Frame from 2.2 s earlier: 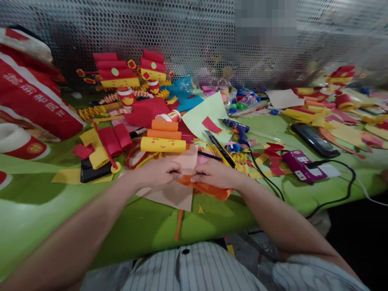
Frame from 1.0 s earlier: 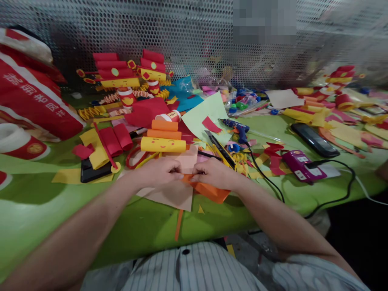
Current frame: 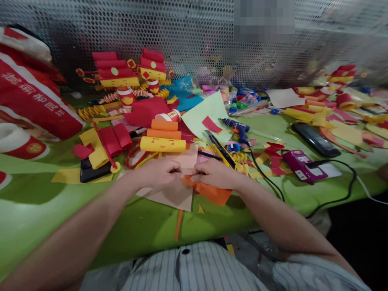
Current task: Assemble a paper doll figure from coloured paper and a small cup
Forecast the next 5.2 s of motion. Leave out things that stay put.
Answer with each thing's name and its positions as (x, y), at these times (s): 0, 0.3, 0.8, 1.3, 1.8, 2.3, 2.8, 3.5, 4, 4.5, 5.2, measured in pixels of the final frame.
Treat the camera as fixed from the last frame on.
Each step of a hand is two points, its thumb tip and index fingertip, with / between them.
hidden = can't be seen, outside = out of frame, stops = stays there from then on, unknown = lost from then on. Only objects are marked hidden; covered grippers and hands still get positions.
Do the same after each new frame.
orange paper sheet: (207, 190) (207, 185) (206, 185) (205, 182) (205, 182) (217, 148) (215, 143) (208, 139) (208, 138) (205, 139) (207, 141)
left hand: (182, 177)/(176, 182) (180, 175)/(176, 178) (182, 174)/(175, 180) (180, 173)/(175, 176) (182, 174)/(176, 182) (194, 162)/(188, 172) (192, 167)/(195, 174) (190, 174)/(185, 179) (193, 172)/(191, 181) (191, 179)/(183, 181) (196, 177)/(191, 186)
right hand: (190, 180)/(200, 183) (190, 178)/(198, 182) (190, 179)/(199, 180) (194, 177)/(202, 181) (192, 175)/(199, 180) (198, 163)/(193, 157) (201, 154)/(200, 155) (196, 156)/(199, 162) (201, 154)/(202, 162) (200, 154)/(203, 162) (208, 148)/(208, 153)

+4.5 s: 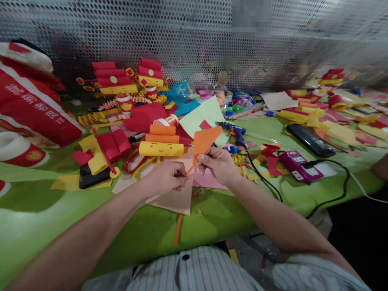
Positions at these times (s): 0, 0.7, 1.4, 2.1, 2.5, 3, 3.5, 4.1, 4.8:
orange paper sheet: (202, 143) (204, 145) (203, 148) (201, 151) (200, 151) (197, 153) (197, 152) (196, 154) (194, 154)
left hand: (190, 182)/(182, 184) (194, 180)/(190, 189) (191, 176)/(184, 184) (185, 178)/(178, 183) (194, 173)/(195, 181) (192, 175)/(186, 179) (192, 164)/(186, 178) (190, 166)/(185, 174) (188, 163)/(185, 170)
right hand: (197, 157)/(201, 165) (205, 152)/(205, 157) (209, 147)/(209, 153) (208, 148)/(209, 149) (209, 149)/(209, 148) (205, 151)/(206, 151) (204, 152)/(207, 150) (199, 158)/(206, 155) (199, 157)/(207, 154)

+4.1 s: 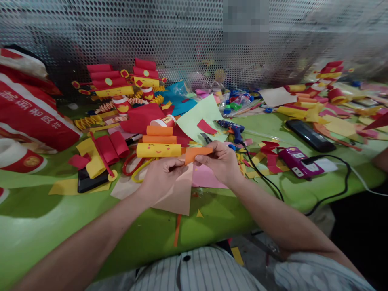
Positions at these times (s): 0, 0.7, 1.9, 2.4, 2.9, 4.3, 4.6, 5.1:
orange paper sheet: (193, 154) (191, 155) (188, 158) (188, 159) (188, 163) (187, 165) (187, 167) (190, 168)
right hand: (196, 158)/(203, 155) (195, 158)/(204, 154) (192, 162)/(198, 159) (192, 163)/(197, 161) (191, 163)/(198, 161) (188, 167)/(185, 169) (190, 168)/(185, 173) (186, 172)/(183, 171)

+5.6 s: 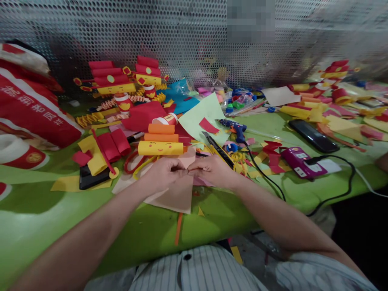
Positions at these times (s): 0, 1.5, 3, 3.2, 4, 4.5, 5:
orange paper sheet: (189, 170) (168, 134) (201, 152) (200, 152) (193, 152) (195, 155) (196, 154)
left hand: (187, 174)/(182, 180) (182, 154)/(183, 164) (189, 177)/(190, 183) (189, 176)/(190, 186) (194, 174)/(191, 183) (194, 177)/(197, 174) (190, 174)/(192, 152)
right hand: (188, 173)/(185, 176) (190, 153)/(189, 152) (190, 159)/(198, 159) (191, 156)/(197, 158) (188, 166)/(189, 161) (185, 165)/(188, 160) unknown

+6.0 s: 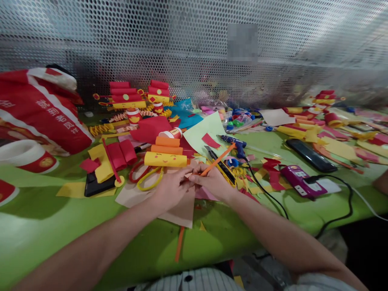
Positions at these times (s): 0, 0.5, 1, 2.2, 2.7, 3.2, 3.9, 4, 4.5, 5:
orange paper sheet: (211, 167) (205, 164) (201, 166) (206, 169) (190, 160) (195, 180) (197, 180) (195, 179) (191, 178) (194, 188)
left hand: (191, 181)/(197, 173) (191, 172)/(190, 174) (193, 173)/(186, 176) (197, 189)/(193, 194) (178, 163)/(173, 158) (196, 179)/(192, 174) (196, 181)/(205, 174) (193, 178)/(203, 172) (187, 180)/(194, 168) (200, 187)/(200, 176)
right hand: (188, 179)/(195, 179) (193, 174)/(195, 172) (192, 174)/(194, 172) (206, 166)/(206, 161) (213, 153)/(213, 154) (205, 167)/(207, 163) (193, 178)/(197, 170) (195, 176)/(199, 167) (195, 179)/(195, 174) (194, 181)/(196, 176)

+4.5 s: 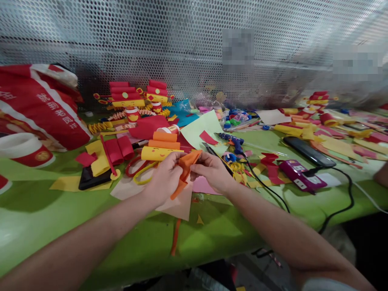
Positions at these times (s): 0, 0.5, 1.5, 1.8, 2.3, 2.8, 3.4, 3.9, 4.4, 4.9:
orange paper sheet: (187, 169) (190, 178) (189, 182) (187, 183) (194, 184) (194, 183) (194, 183) (196, 184) (194, 184) (201, 187)
left hand: (183, 171)/(190, 159) (196, 177)/(196, 166) (188, 179)/(192, 173) (187, 169)/(187, 155) (185, 167)/(185, 171) (189, 164)/(178, 176) (188, 165)/(181, 177) (188, 168)/(184, 177) (180, 164)/(177, 171) (184, 170)/(182, 177)
right hand: (190, 169)/(191, 164) (189, 169)/(192, 166) (194, 166)/(194, 169) (191, 169)/(191, 174) (192, 169)/(185, 172) (191, 168)/(188, 175) (190, 171)/(188, 176) (189, 175)/(190, 178) (191, 187)/(199, 186) (187, 175)/(192, 183)

